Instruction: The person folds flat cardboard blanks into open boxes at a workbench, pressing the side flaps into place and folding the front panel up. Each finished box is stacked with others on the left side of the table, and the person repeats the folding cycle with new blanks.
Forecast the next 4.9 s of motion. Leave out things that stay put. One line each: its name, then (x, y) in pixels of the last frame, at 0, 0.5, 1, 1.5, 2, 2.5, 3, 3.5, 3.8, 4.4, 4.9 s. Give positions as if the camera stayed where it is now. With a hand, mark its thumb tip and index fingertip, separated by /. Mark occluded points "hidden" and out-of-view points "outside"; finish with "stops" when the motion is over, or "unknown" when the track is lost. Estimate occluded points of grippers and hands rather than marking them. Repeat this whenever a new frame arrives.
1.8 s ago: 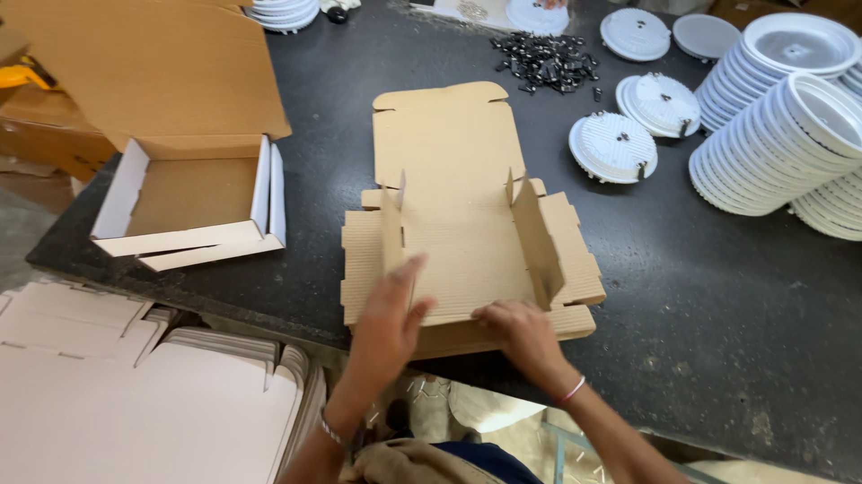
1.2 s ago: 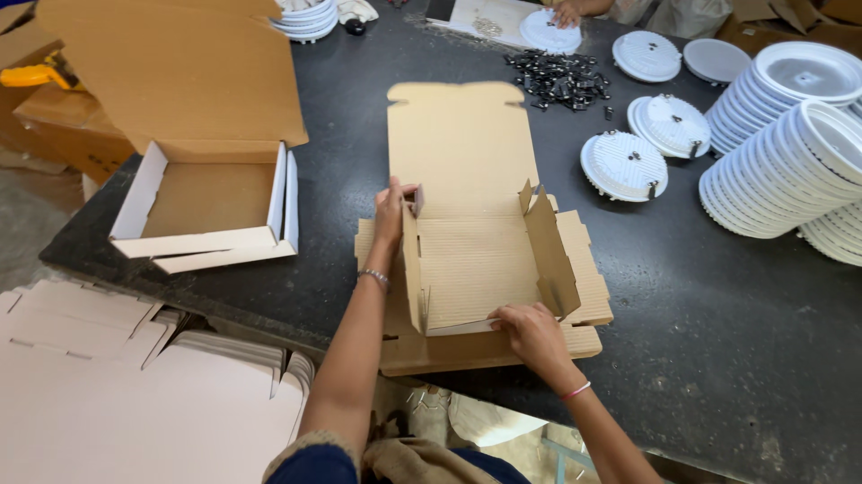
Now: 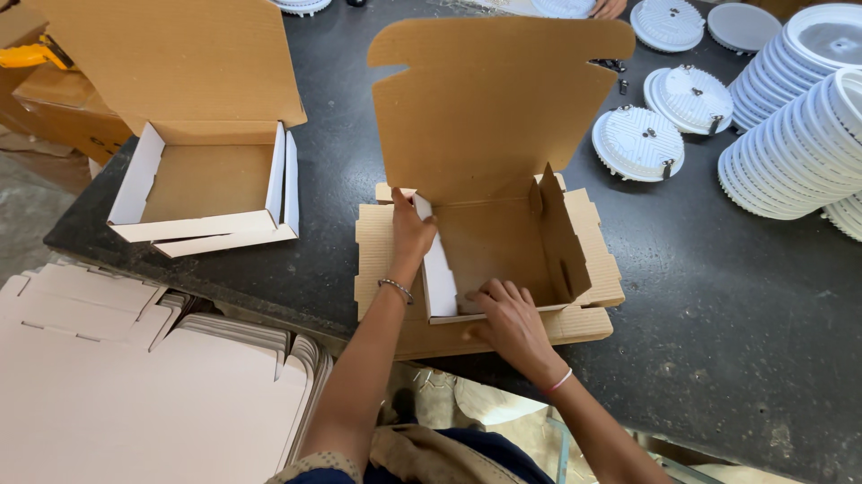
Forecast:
white and brown cardboard box: (496, 245) (510, 223) (523, 222) (503, 231) (494, 234) (485, 229) stops
left hand: (435, 213)/(408, 188) (443, 247)/(423, 247) (488, 279)/(479, 268) (420, 229)/(436, 203) (426, 264)/(430, 262) (488, 305)/(476, 300) (473, 276)/(464, 262) (487, 285)/(483, 276) (486, 282)/(478, 269) (493, 288)/(490, 283) (504, 280)/(483, 282)
right hand: (468, 329)/(473, 299) (516, 305)/(510, 288) (510, 288)/(528, 284) (509, 304)/(504, 284) (552, 286)/(545, 264) (566, 280)/(539, 273) (539, 260)/(518, 243) (516, 293)/(516, 258) (509, 289)/(508, 255) (508, 286)/(511, 276) (501, 283)/(519, 270)

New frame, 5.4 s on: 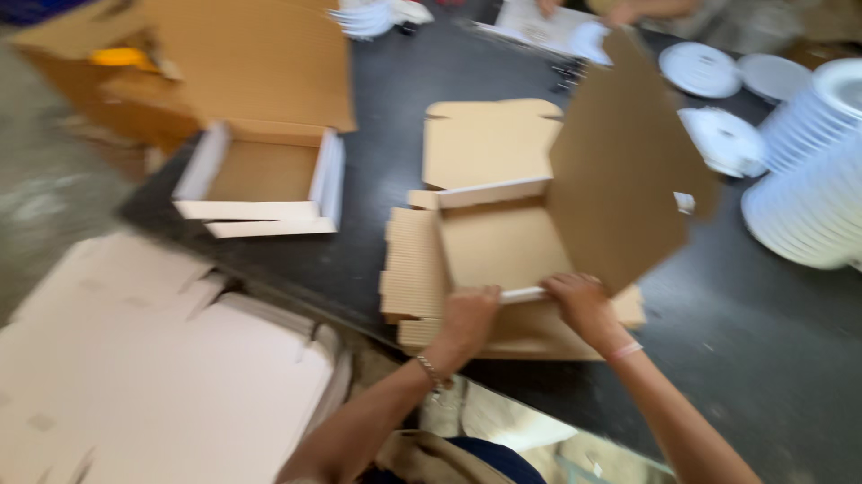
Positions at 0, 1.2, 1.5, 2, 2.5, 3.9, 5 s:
white and brown cardboard box: (509, 235) (246, 146) (235, 138) stops
white and brown cardboard box: (418, 255) (418, 255) (418, 255) (418, 255) (418, 255) (495, 256) (497, 254)
open white cardboard box: (259, 172) (260, 212) (282, 197) stops
open white cardboard box: (276, 227) (267, 230) (312, 191) (306, 202) stops
left hand: (487, 302)/(488, 301) (343, 212)/(336, 202) (322, 220)/(319, 213) (378, 242)/(375, 221) (384, 284)/(366, 263) (394, 302)/(372, 286) (507, 316)/(476, 277)
right hand: (555, 294)/(542, 286) (550, 457)/(531, 424) (459, 460)/(439, 429) (411, 466)/(394, 437) (660, 439)/(650, 394) (601, 291)/(633, 277) (503, 300)/(532, 270)

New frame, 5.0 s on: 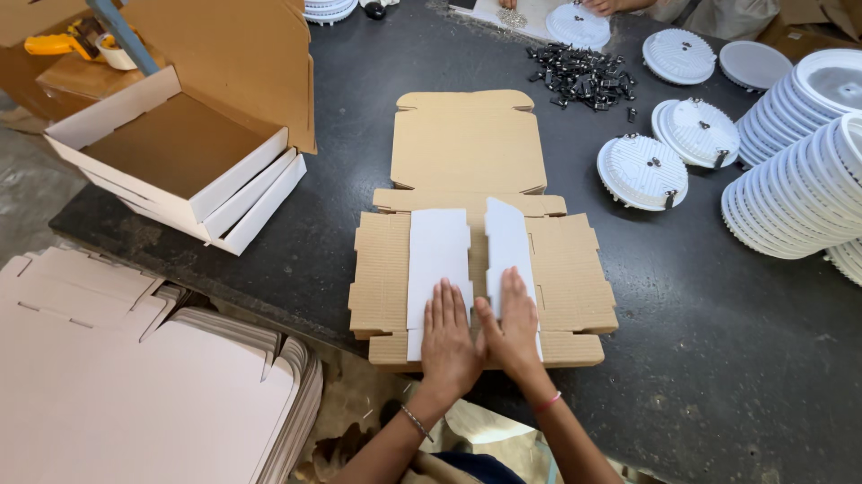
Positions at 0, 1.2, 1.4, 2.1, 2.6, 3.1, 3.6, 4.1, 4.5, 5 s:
left hand: (484, 322)/(451, 282) (431, 230)/(427, 207) (439, 235)/(433, 214) (422, 181)/(426, 199) (325, 251)/(343, 247) (433, 371)/(429, 338) (416, 324)/(415, 299) (397, 167)/(417, 175) (386, 185)/(416, 197) (411, 213)/(398, 192)
right hand: (480, 305)/(510, 272) (514, 237)/(530, 217) (507, 242)/(517, 223) (512, 205)/(513, 207) (606, 260)/(579, 262) (513, 388)/(516, 364) (509, 348)/(485, 334) (507, 334)/(490, 325) (507, 337)/(490, 328) (485, 337)/(444, 311)

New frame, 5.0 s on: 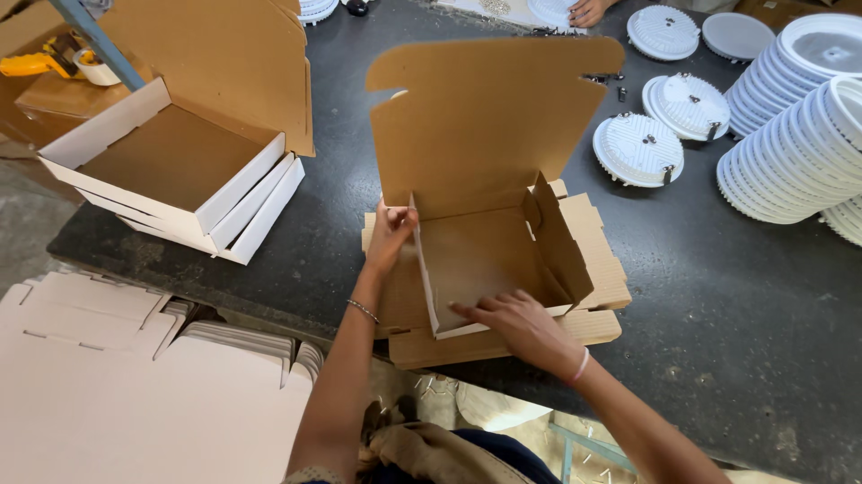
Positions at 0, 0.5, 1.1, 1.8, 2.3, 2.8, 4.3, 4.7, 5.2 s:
white and brown cardboard box: (485, 253) (494, 254) (498, 232) (516, 227) (501, 244) (480, 239) (475, 231) (472, 228) (426, 220)
left hand: (416, 208)/(400, 188) (436, 227)/(408, 211) (430, 233)/(403, 226) (515, 287)/(489, 278) (416, 251)/(437, 225) (406, 246)/(411, 236) (498, 304)/(489, 295) (506, 293)/(483, 292) (442, 303)/(444, 293)
right hand: (501, 325)/(458, 303) (487, 331)/(483, 322) (476, 307)/(474, 293) (513, 290)/(531, 288) (519, 312)/(515, 306) (551, 287)/(545, 271) (538, 282)/(519, 276) (506, 295)/(520, 273) (495, 312)/(495, 280)

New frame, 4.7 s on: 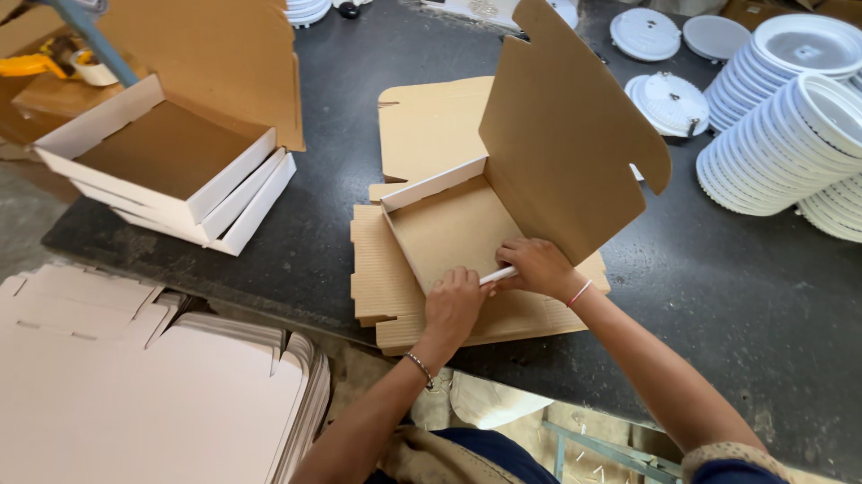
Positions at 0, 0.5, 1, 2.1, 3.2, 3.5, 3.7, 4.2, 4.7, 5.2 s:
white and brown cardboard box: (461, 222) (415, 214) (153, 127) (158, 139) stops
white and brown cardboard box: (381, 262) (381, 262) (381, 262) (464, 243) (469, 226) (469, 227) (475, 231) (473, 230) (474, 234) (470, 242)
left hand: (494, 285)/(472, 284) (431, 295)/(433, 285) (208, 147)/(207, 144) (360, 300)/(342, 284) (368, 279)/(367, 264) (390, 280)/(392, 283) (464, 295)/(442, 260) (441, 241)/(429, 233) (423, 204)/(399, 189) (439, 229)/(429, 208)
right hand: (493, 287)/(507, 265) (481, 300)/(481, 269) (480, 310)/(479, 298) (580, 276)/(606, 258) (606, 272)/(592, 263) (562, 283)/(568, 255) (497, 279)/(524, 251) (523, 241)/(515, 237) (521, 203)/(530, 196) (494, 225)/(509, 208)

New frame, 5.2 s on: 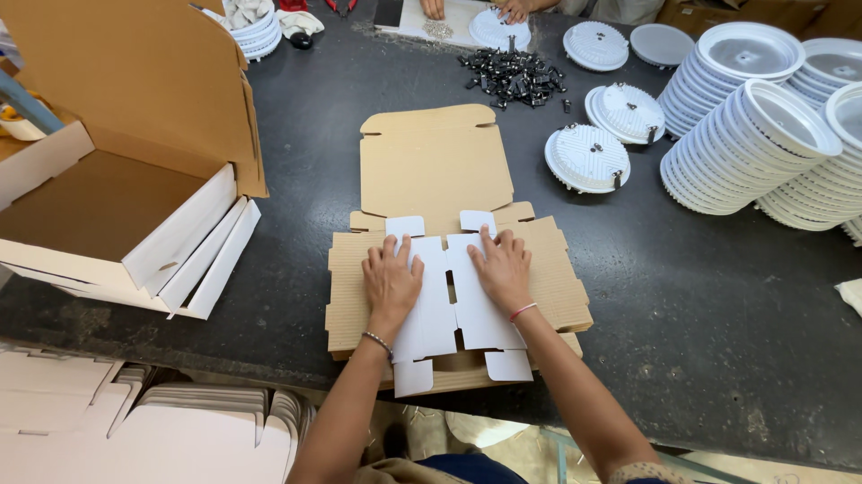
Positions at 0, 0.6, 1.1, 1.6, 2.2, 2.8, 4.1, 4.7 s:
white and brown cardboard box: (450, 269) (444, 269) (443, 271) (449, 269) (446, 279) (447, 280) (460, 266) (471, 263)
left hand: (417, 259)/(405, 238) (384, 207)/(395, 222) (389, 208)/(395, 219) (389, 204)/(396, 222) (314, 387)/(329, 376) (409, 362)/(408, 334) (373, 201)/(384, 206) (419, 239)/(391, 226)
right hand: (472, 249)/(485, 229) (487, 194)/(490, 221) (462, 210)/(469, 222) (509, 186)/(498, 231) (603, 347)/(571, 354) (472, 400)/(465, 370) (491, 330)/(485, 327) (458, 344)/(452, 340)

